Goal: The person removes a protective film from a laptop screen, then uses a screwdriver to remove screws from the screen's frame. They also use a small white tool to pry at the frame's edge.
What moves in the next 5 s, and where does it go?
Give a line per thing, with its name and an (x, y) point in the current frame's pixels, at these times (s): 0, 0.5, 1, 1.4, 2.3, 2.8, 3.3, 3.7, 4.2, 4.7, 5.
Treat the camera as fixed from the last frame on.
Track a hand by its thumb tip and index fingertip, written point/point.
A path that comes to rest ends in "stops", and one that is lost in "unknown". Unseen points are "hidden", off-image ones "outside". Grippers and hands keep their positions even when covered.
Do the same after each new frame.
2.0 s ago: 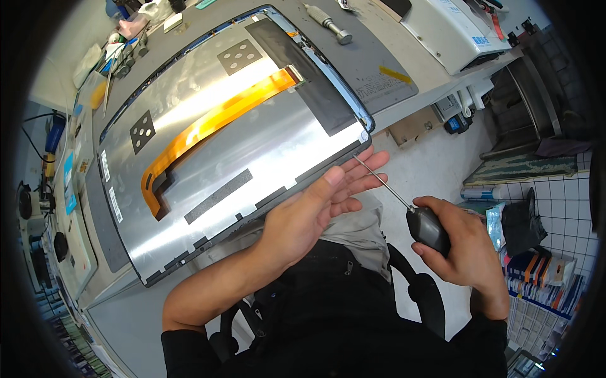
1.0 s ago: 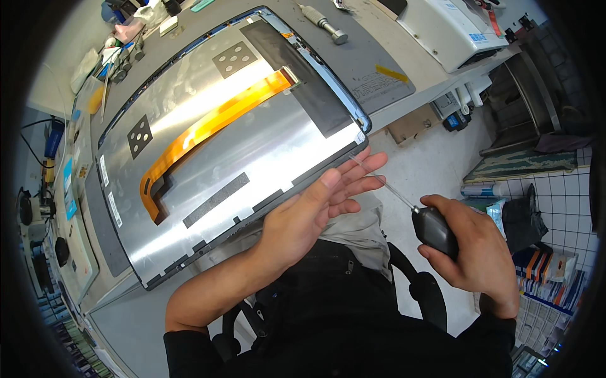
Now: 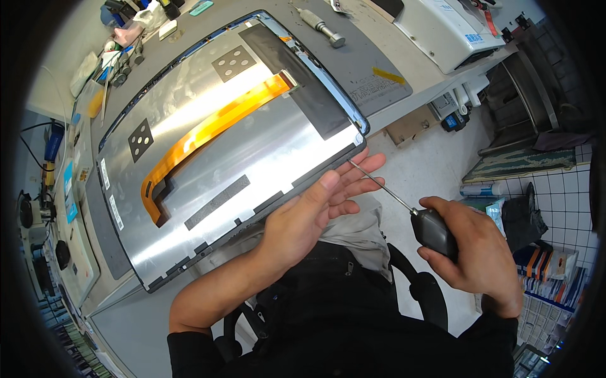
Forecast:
black-handled screwdriver tool: (424, 223) (416, 226) (414, 226) (410, 229) (409, 229) (408, 231) (409, 231) (413, 227) (408, 232) stops
left hand: (331, 165)/(362, 149) (342, 183)/(360, 151) unknown
right hand: (421, 252)/(427, 202) (411, 255)/(416, 205) (409, 256)/(415, 206) (406, 259)/(410, 209) (405, 259)/(408, 208) (412, 263)/(409, 213) (412, 263)/(410, 213) (413, 262)/(413, 208) (408, 261)/(410, 209) stops

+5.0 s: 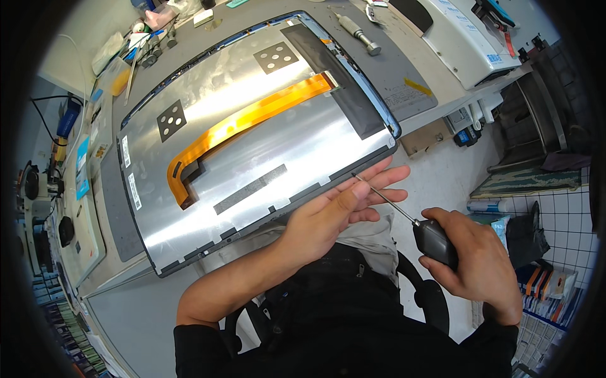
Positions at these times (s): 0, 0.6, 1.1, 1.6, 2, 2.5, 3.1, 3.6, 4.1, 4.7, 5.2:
black-handled screwdriver tool: (426, 232) (421, 235) (417, 237) (412, 240) (408, 241) (405, 248) (379, 294) (443, 329) (371, 339) (373, 334) (368, 352)
right hand: (422, 261)/(428, 214) (421, 268)/(423, 219) (414, 268)/(418, 218) (409, 270)/(413, 219) (406, 272)/(409, 222) (405, 279)/(405, 230) (366, 323)/(369, 260) (460, 332)/(478, 306) (416, 323)/(434, 316) (402, 322)/(422, 308) (417, 279)/(432, 267)

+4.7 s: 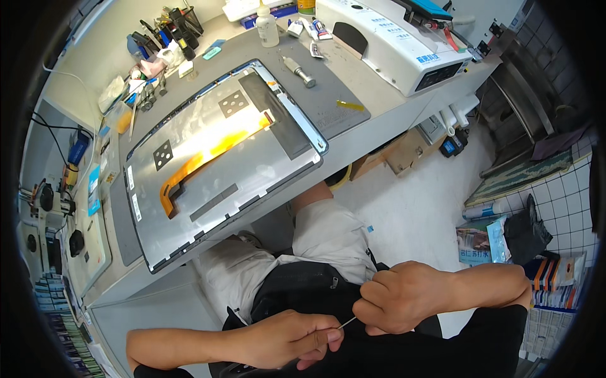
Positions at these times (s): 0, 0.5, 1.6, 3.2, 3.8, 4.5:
black-handled screwdriver tool: (333, 332) (328, 348) hidden (362, 246) (365, 242) (369, 243)
left hand: (336, 333)/(330, 349) (329, 343)/(323, 358) (215, 273)/(259, 281) (272, 219)/(305, 197) (274, 216)/(303, 198) (275, 222)/(301, 199)
right hand: (366, 323)/(380, 306) (380, 281)/(392, 267) (322, 332)/(292, 275) (360, 276)/(351, 222) (365, 270)/(357, 220) (372, 281)/(362, 225)

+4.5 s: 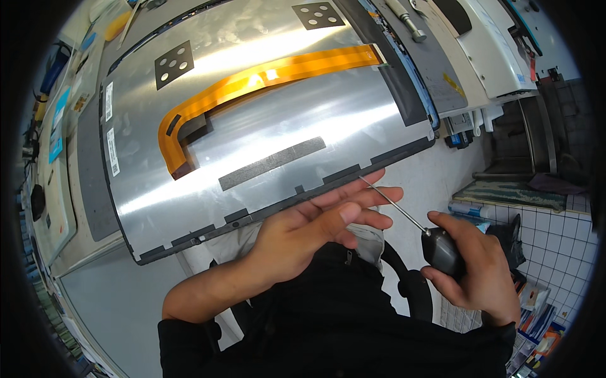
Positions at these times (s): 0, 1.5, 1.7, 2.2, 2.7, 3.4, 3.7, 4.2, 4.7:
black-handled screwdriver tool: (435, 241) (434, 241) (434, 241) (432, 242) (430, 242) (427, 249) (428, 254) (420, 260) (418, 262)
right hand: (427, 279)/(434, 220) (421, 272)/(431, 213) (422, 271)/(431, 215) (422, 271)/(430, 216) (419, 272)/(428, 216) (414, 280)/(424, 221) (413, 288)/(424, 227) (417, 297)/(408, 233) (409, 294)/(407, 225)

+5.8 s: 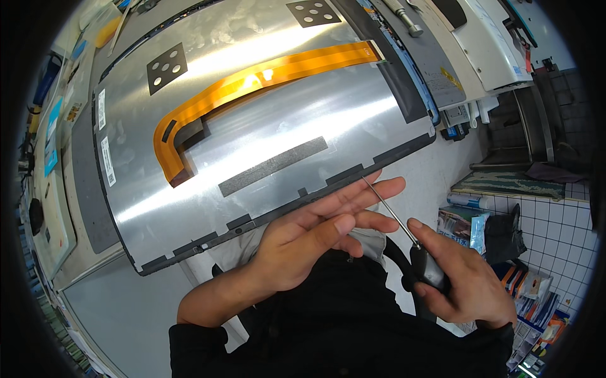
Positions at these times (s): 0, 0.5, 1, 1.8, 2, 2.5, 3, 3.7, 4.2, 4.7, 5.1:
black-handled screwdriver tool: (422, 257) (421, 257) (421, 257) (419, 257) (420, 257) (415, 257) (414, 258) (410, 260) (407, 261) (405, 262) (403, 263)
right hand: (416, 289)/(413, 218) (414, 289)/(410, 219) (415, 290)/(408, 219) (419, 292)/(406, 226) (418, 292)/(407, 226) (417, 293)/(402, 225) (416, 293)/(400, 227) (412, 293)/(395, 229) (405, 291)/(389, 227) (409, 294)/(387, 231) (406, 294)/(384, 231)

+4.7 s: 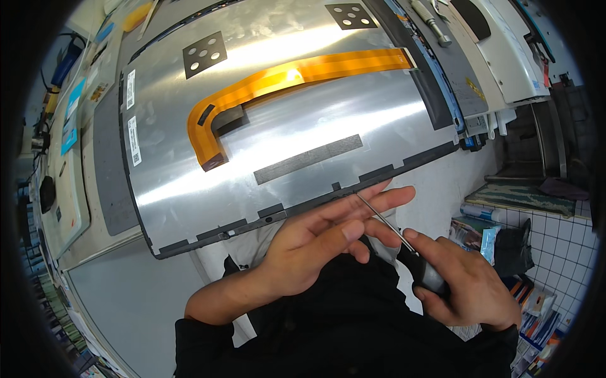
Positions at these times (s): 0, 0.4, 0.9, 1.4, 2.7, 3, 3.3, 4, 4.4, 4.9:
black-handled screwdriver tool: (423, 264) (421, 264) (418, 265) (416, 266) (415, 268) (413, 270) (414, 270) (436, 258) (427, 267) (427, 263)
silver screen panel with orange ribbon cable: (294, 95) (294, 95) (294, 95) (294, 95) (294, 95) (294, 95) (294, 95) (308, 92) stops
left hand: (357, 222)/(381, 179) (355, 220)/(379, 178) (354, 218)/(378, 179) (351, 217)/(378, 179) (344, 208)/(376, 182) (344, 207)/(376, 183) (346, 218)/(374, 186) (360, 219)/(383, 178) (355, 214)/(372, 181) (355, 215)/(376, 184)
right hand: (424, 296)/(409, 232) (420, 296)/(406, 232) (420, 296)/(403, 233) (418, 296)/(401, 233) (417, 297)/(401, 236) (416, 299)/(397, 237) (417, 303)/(399, 241) (423, 293)/(425, 221) (419, 301)/(417, 231) (423, 303)/(417, 233)

